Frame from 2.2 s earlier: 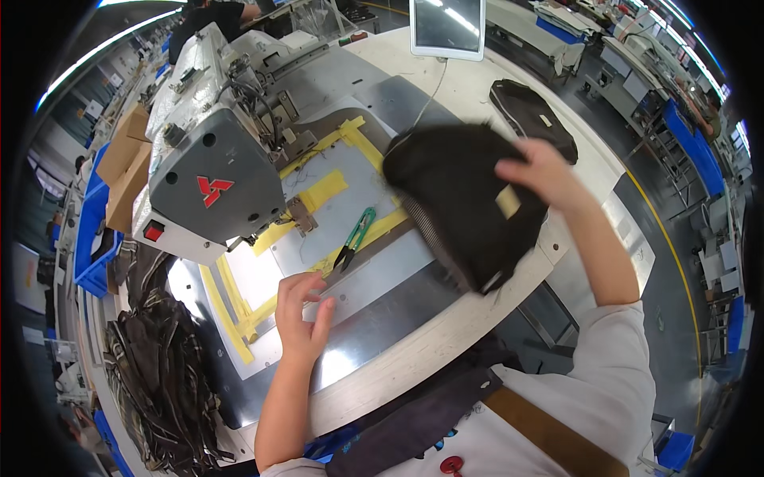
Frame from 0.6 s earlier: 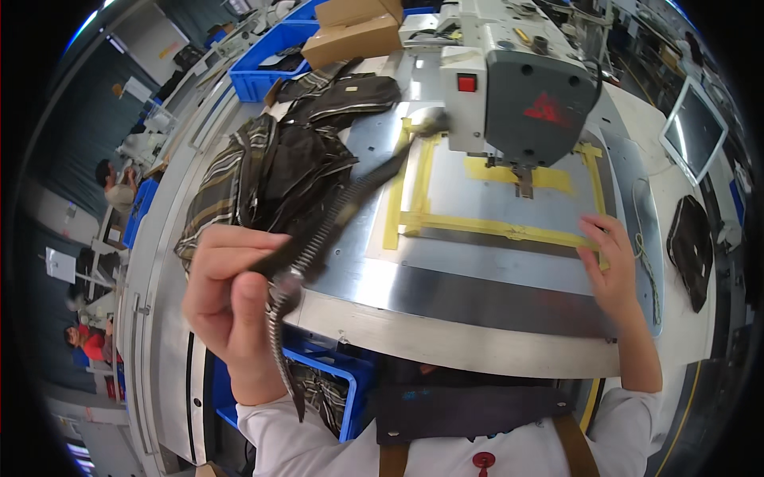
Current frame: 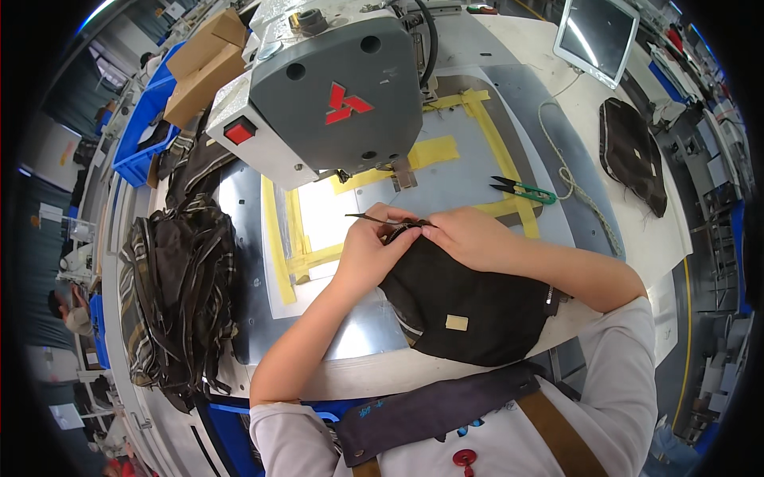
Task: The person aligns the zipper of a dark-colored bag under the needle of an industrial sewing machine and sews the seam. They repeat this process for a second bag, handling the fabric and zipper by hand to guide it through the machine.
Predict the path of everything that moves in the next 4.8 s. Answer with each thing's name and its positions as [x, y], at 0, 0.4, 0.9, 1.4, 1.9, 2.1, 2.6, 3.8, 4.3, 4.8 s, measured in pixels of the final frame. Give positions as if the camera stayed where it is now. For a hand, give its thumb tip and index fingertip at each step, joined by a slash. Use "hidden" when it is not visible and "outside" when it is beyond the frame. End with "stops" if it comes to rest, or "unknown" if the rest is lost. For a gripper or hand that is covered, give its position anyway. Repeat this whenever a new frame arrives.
dark zippered bag panel: [466, 298] [454, 298] [394, 307] [391, 303] [392, 305] [387, 303] [393, 294] [392, 308] stops
left hand: [412, 233]/[410, 219] [403, 228]/[394, 215] [394, 230]/[390, 213] [382, 225]/[378, 212] [388, 229]/[382, 222] [382, 223]/[379, 217] [380, 223]/[378, 218] [396, 236]/[396, 231] [394, 243]/[392, 238] [396, 234]/[391, 227]
right hand: [426, 232]/[441, 237] [420, 222]/[425, 226] [412, 226]/[412, 217] [409, 224]/[408, 215] [406, 230]/[411, 219] [408, 223]/[414, 216] [406, 217]/[410, 212] [408, 229]/[410, 224] [404, 225]/[411, 223] [413, 227]/[413, 219]

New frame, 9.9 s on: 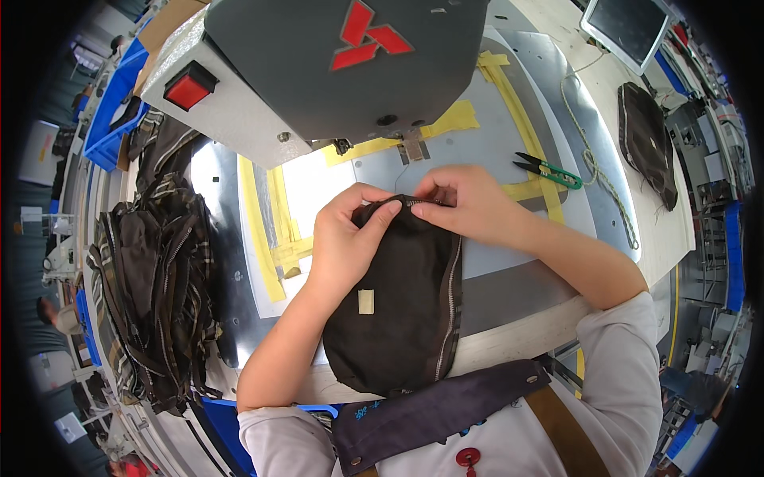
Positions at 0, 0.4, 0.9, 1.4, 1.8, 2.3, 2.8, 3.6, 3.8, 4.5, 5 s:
dark zippered bag panel: [396, 299] [400, 298] [406, 300] [405, 299] [423, 281] [425, 265] [427, 258] [417, 268] [403, 271] [404, 272] [428, 260]
left hand: [393, 205]/[388, 201] [394, 204]/[387, 202] [399, 204]/[392, 200] [397, 202]/[390, 199] [403, 184]/[395, 182] [394, 168]/[383, 163] [405, 152]/[388, 144] [382, 155]/[369, 149] [371, 148]/[359, 146] [379, 186]/[377, 157] [404, 202]/[400, 167]
right hand: [417, 208]/[421, 204] [418, 206]/[423, 201] [424, 207]/[431, 196] [424, 207]/[430, 200] [434, 172]/[438, 167] [427, 156]/[427, 147] [429, 153]/[421, 152] [418, 176]/[412, 165] [404, 173]/[401, 164] [395, 163]/[397, 161] [427, 153]/[435, 149]

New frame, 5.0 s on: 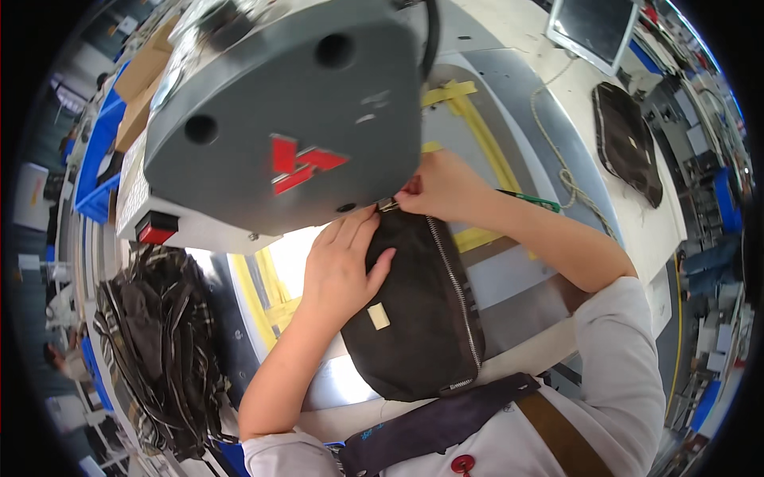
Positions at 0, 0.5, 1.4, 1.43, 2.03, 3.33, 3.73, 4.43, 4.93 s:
dark zippered bag panel: [412, 305] [409, 304] [407, 304] [406, 304] [402, 305] [405, 304] [402, 296] [400, 300] [396, 312]
left hand: [383, 253]/[374, 221] [389, 253]/[376, 218] [385, 253]/[375, 220] [384, 253]/[375, 220] [383, 253]/[378, 218] [379, 255]/[371, 216] [373, 238]/[362, 205] [366, 241]/[354, 207] [363, 250]/[355, 217]
right hand: [401, 201]/[409, 194] [406, 211]/[416, 196] [401, 195]/[401, 190] [401, 196]/[400, 191] [404, 207]/[393, 200] [412, 216]/[393, 200] [408, 202]/[393, 189] [396, 213]/[384, 200] [392, 222]/[390, 212]

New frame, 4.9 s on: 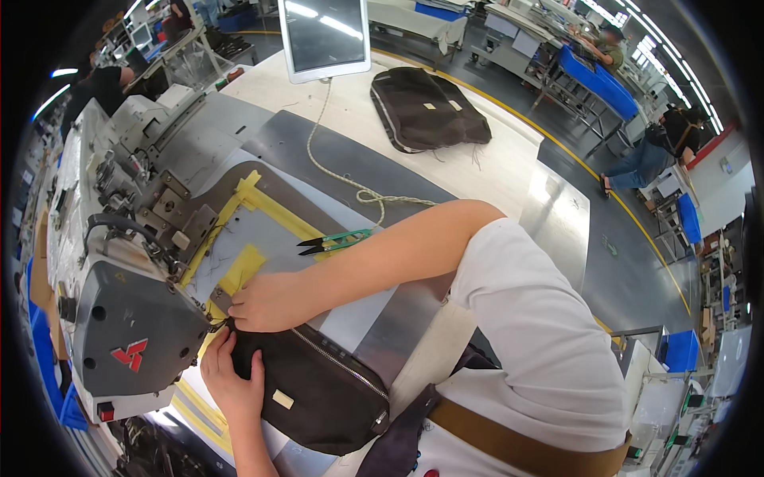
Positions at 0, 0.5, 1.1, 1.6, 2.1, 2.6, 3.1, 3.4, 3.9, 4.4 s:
dark zippered bag panel: [308, 388] [308, 386] [307, 379] [299, 378] [334, 432] [337, 430] [344, 427] [343, 428] [331, 421] [337, 385]
green thread snips: [335, 241] [335, 241] [335, 241] [335, 241] [335, 241] [323, 237] [276, 337] [279, 341] [288, 256] [297, 243]
left hand: [254, 356]/[231, 337] [252, 355]/[230, 336] [252, 350]/[228, 332] [234, 340]/[221, 333] [298, 406]/[290, 391] [301, 383]/[294, 377] [311, 382]/[306, 370] [312, 381]/[308, 370] [284, 373]/[280, 366] [264, 390]/[239, 375]
right hand: [258, 324]/[252, 317] [256, 323]/[249, 316] [263, 316]/[245, 312] [259, 311]/[247, 306] [316, 312]/[307, 295] [344, 243]/[334, 234] [293, 322]/[290, 318] [292, 330]/[290, 324] [293, 282]/[282, 260] [310, 350]/[304, 341]

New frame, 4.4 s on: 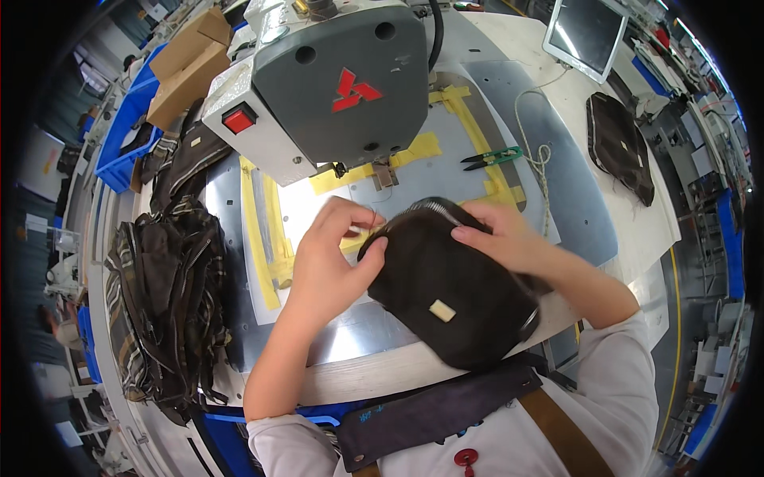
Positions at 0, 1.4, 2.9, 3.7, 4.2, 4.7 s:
dark zippered bag panel: [451, 284] [439, 290] [438, 294] [436, 295] [438, 301] [433, 294]
left hand: [388, 241]/[377, 212] [389, 238]/[393, 227] [396, 228]/[394, 222] [391, 240]/[395, 232] [399, 243]/[400, 237] [388, 238]/[384, 225]
right hand: [451, 239]/[443, 231] [413, 212]/[408, 206] [416, 226]/[415, 218] [415, 219]/[415, 213] [407, 222]/[410, 217] [405, 233]/[409, 229]

